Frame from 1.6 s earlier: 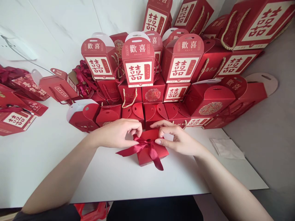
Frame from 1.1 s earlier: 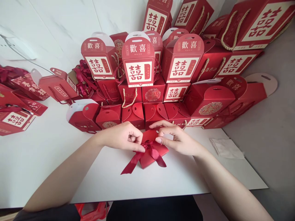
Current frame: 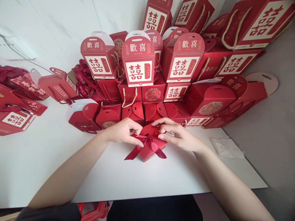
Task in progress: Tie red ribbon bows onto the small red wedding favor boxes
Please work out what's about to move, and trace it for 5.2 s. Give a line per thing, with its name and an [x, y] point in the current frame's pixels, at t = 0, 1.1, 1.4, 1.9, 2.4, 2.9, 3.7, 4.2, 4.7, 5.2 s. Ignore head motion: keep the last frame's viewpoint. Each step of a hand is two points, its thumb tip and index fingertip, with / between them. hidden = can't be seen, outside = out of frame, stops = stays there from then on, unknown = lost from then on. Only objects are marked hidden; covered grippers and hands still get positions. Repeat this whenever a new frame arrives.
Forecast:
small red favor box with gold emblem and bow: [151, 145] [151, 144] [150, 145] [151, 143] [151, 144] [151, 145] [148, 146] [150, 149] [147, 144] [145, 144]
left hand: [144, 147]/[129, 134] [142, 151]/[128, 143] [137, 147]/[129, 143] [130, 139]/[134, 132] [143, 140]/[136, 137] [144, 137]/[130, 144] [150, 138]/[129, 143] [151, 139]/[132, 146] [149, 139]/[133, 146] [146, 140]/[124, 136]
right hand: [160, 136]/[166, 141] [160, 135]/[167, 141] [159, 136]/[168, 143] [160, 134]/[167, 140] [159, 135]/[164, 140] [157, 135]/[166, 142] [166, 148]/[159, 151] [170, 165]/[179, 177] [140, 200]/[144, 186] [133, 179]/[125, 166]

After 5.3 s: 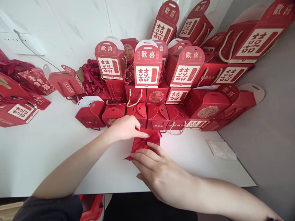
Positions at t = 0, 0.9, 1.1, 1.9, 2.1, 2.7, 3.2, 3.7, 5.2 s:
small red favor box with gold emblem and bow: [147, 140] [146, 146] [146, 146] [147, 147] [147, 146] [80, 152] [40, 106] stops
left hand: [149, 137]/[130, 130] [149, 146]/[133, 134] [150, 147]/[133, 135] [145, 129]/[142, 125] [144, 149]/[151, 126] [77, 151]/[73, 137] [57, 104]/[47, 101] [98, 111]/[80, 98] [78, 80]/[71, 72]
right hand: [139, 174]/[131, 165] [158, 139]/[165, 142] [158, 138]/[165, 142] [162, 125]/[155, 126] [167, 117]/[160, 120] [165, 123]/[161, 127] [162, 124]/[159, 126] [155, 134]/[153, 135] [167, 78]/[168, 56]

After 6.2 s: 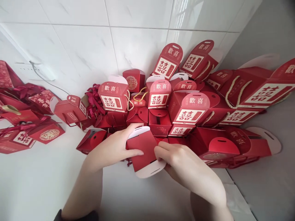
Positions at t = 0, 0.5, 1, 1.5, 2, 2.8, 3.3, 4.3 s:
red favor box with double-happiness label: [145, 151] [142, 161] [147, 163] [149, 156] [149, 145] [149, 142] [148, 143] [151, 188]
left hand: [142, 154]/[145, 126] [144, 156]/[148, 150] [146, 154]/[150, 139] [142, 139]/[146, 131] [137, 130]/[139, 128] [145, 134]/[145, 128] [146, 149]/[150, 135] [143, 211]/[153, 175]
right hand: [162, 162]/[163, 169] [144, 163]/[151, 170] [156, 168]/[159, 166] [154, 162]/[157, 159] [153, 170]/[146, 149] [155, 145]/[155, 141] [154, 143]/[152, 139] [158, 208]/[147, 169]

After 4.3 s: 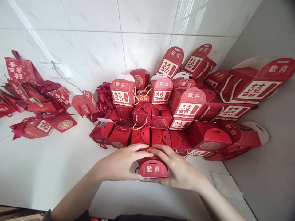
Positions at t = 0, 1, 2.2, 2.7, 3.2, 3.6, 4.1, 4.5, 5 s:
red favor box with double-happiness label: [153, 166] [152, 161] [152, 161] [153, 161] [159, 163] stops
long red satin ribbon: hidden hidden [209, 154] [193, 174] [181, 189] [182, 198] [182, 197] [182, 196] [180, 198]
left hand: [145, 178]/[154, 155] [108, 95]/[107, 90] [156, 189]/[148, 193] [151, 168]/[150, 165] [158, 178]/[159, 169] [154, 185]/[158, 175] [155, 187]/[160, 174] [157, 187]/[162, 174] [158, 184]/[161, 173]
right hand: [157, 182]/[150, 151] [166, 163]/[161, 154] [275, 118]/[256, 116] unknown

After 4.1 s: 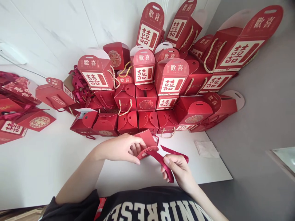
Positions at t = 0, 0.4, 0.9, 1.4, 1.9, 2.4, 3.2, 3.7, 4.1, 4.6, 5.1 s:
long red satin ribbon: [167, 168] [166, 168] [165, 170] [169, 155] [166, 155] [170, 155] [169, 154] [167, 154] [168, 154] [156, 165] [150, 154]
left hand: [141, 166]/[147, 153] [143, 166]/[148, 153] [143, 163]/[148, 153] [149, 156]/[150, 153] [152, 165]/[150, 158] [151, 172]/[152, 157] [150, 148]/[150, 156] [148, 149]/[152, 156] [152, 146]/[149, 156] [144, 142]/[142, 146] [140, 138]/[143, 132]
right hand: [164, 157]/[161, 173] [164, 158]/[160, 172] [162, 160]/[158, 174] [160, 157]/[161, 168] [164, 153]/[165, 166] [160, 155]/[163, 167] [161, 154]/[162, 164] [160, 154]/[160, 163] [156, 158]/[157, 168] [159, 148]/[158, 144] [150, 134]/[152, 140]

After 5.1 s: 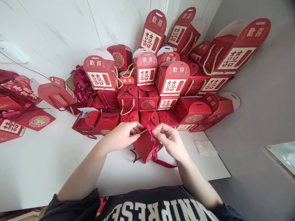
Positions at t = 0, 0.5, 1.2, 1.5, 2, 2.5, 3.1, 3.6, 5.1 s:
red favor box with double-happiness label: [147, 145] [145, 144] [144, 144] [144, 144] [144, 145] [144, 145] [145, 145] [153, 148] [155, 133]
long red satin ribbon: [154, 150] [155, 155] [155, 155] [155, 154] [154, 154] [143, 138] [123, 123] [129, 131] [152, 138]
left hand: [143, 135]/[146, 131] [139, 130]/[142, 130] [138, 130]/[140, 131] [138, 131]/[141, 131] [139, 131]/[142, 131] [131, 123]/[130, 126] [87, 104]/[88, 101] [67, 107]/[73, 103] [144, 92]/[138, 95]
right hand: [154, 131]/[155, 137] [146, 136]/[149, 142] [147, 135]/[148, 140] [146, 136]/[147, 141] [145, 135]/[146, 140] [153, 134]/[151, 137] [157, 162]/[156, 160] [181, 128]/[182, 135] [166, 121]/[178, 131]

